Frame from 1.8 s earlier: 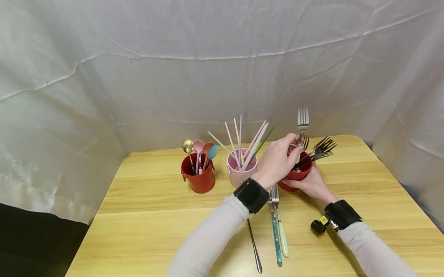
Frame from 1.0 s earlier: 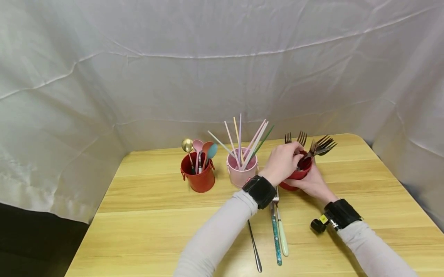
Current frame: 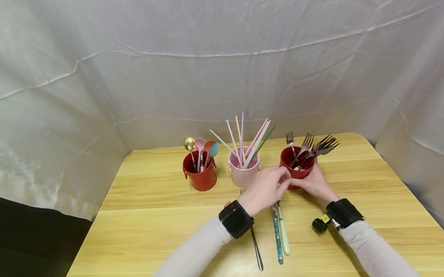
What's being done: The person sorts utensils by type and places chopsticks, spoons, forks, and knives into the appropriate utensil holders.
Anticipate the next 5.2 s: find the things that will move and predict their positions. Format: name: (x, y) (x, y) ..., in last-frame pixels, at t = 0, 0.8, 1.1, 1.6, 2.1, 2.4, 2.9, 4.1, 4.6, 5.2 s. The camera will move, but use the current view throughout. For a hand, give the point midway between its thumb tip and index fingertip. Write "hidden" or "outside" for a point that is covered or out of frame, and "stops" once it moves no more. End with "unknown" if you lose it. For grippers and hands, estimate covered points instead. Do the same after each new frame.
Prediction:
dark metal fork: (253, 232) (253, 232) (253, 230) (252, 229) (251, 229) (250, 230) (250, 229) (249, 230) (257, 221) (269, 203)
left hand: (290, 180) (260, 219) (257, 228) (258, 235) (257, 234) (257, 234) (254, 230) (250, 233) (258, 223) (272, 207)

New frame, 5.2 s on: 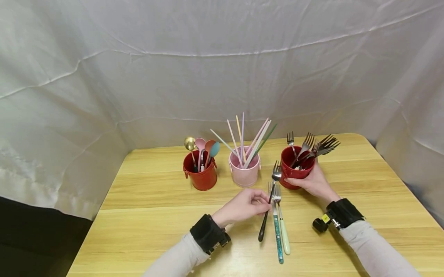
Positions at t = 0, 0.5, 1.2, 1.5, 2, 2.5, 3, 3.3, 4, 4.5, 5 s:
dark metal fork: (269, 203) (283, 184) (300, 151) (305, 140) (307, 135) (305, 152) stops
left hand: (273, 207) (287, 189) (301, 159) (306, 149) (309, 140) (301, 146) (298, 169) (293, 185) (283, 209) (280, 219) (280, 220)

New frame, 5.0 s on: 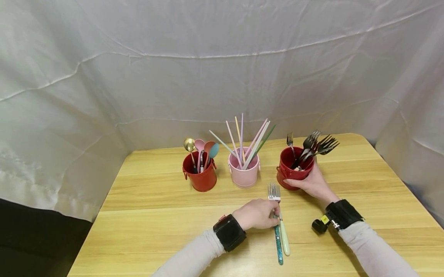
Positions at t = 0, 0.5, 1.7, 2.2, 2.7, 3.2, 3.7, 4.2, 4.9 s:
teal-handled fork: (276, 225) (272, 224) (269, 220) (270, 217) (273, 215) (272, 210) (273, 208) (272, 203) (274, 201)
left hand: (279, 220) (279, 228) (275, 224) (275, 218) (273, 215) (277, 213) (278, 211) (277, 209) (279, 207)

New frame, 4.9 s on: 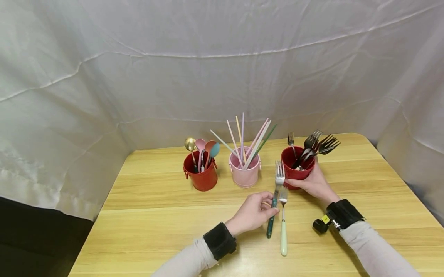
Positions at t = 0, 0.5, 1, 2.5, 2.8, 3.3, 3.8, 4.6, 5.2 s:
teal-handled fork: (275, 201) (278, 188) (291, 152) stops
left hand: (279, 207) (284, 194) (296, 159) (288, 151) (284, 158) (285, 179) (288, 208) (291, 222) (287, 222)

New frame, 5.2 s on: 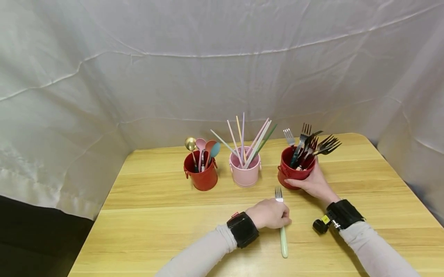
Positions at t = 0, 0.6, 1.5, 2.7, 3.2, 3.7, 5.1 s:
pale green-handled fork: (282, 222) (279, 223) (274, 224) (275, 200) (276, 182) (282, 151) (293, 153)
left hand: (287, 222) (284, 224) (277, 218) (281, 195) (283, 179) (290, 149) (294, 144)

